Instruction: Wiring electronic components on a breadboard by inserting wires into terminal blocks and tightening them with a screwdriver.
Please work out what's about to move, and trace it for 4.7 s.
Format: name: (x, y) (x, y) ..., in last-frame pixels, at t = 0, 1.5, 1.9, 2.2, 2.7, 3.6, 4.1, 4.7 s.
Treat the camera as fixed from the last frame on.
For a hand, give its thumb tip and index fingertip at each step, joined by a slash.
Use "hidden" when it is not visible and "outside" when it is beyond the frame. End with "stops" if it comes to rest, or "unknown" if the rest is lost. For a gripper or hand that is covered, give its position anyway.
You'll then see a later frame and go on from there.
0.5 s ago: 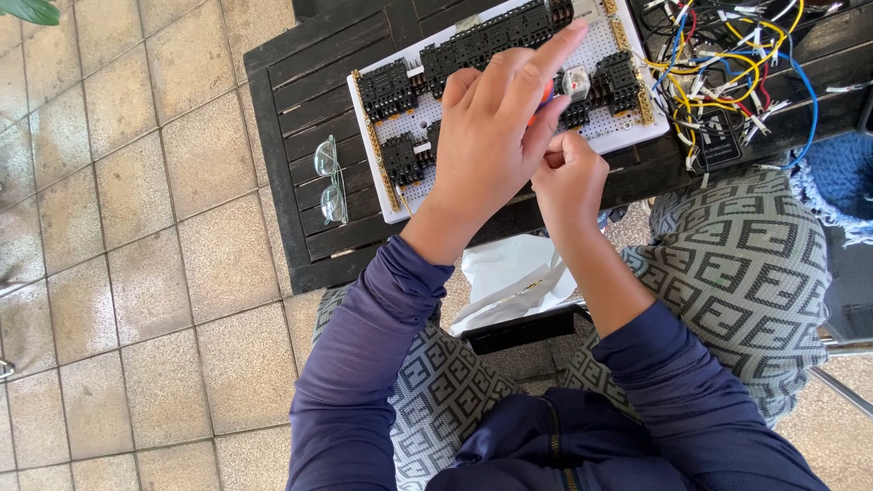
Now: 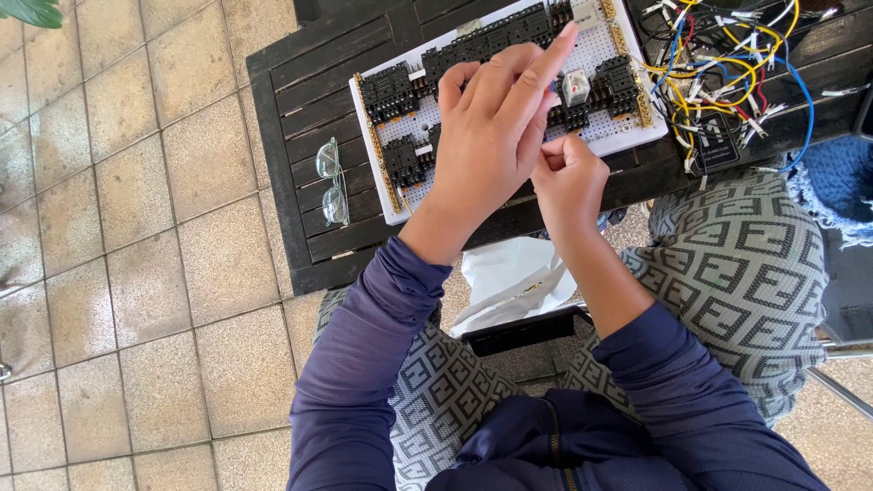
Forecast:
orange and blue screwdriver: (548, 93) hidden (538, 101) (535, 99) (534, 92) (525, 98) (501, 108) (459, 126)
left hand: (538, 89)/(561, 40) (556, 88)/(569, 62) (556, 96)/(560, 56) (537, 100)/(564, 57) (532, 95)/(554, 45) (533, 109)/(538, 66) (541, 96)/(554, 56) (474, 124)/(454, 80)
right hand: (538, 156)/(538, 164) (537, 158)/(539, 164) (536, 152)/(538, 161) (538, 157)/(539, 165) (537, 155)/(536, 160) (538, 170)/(539, 171) (563, 196)/(572, 170) (695, 172)/(713, 164)

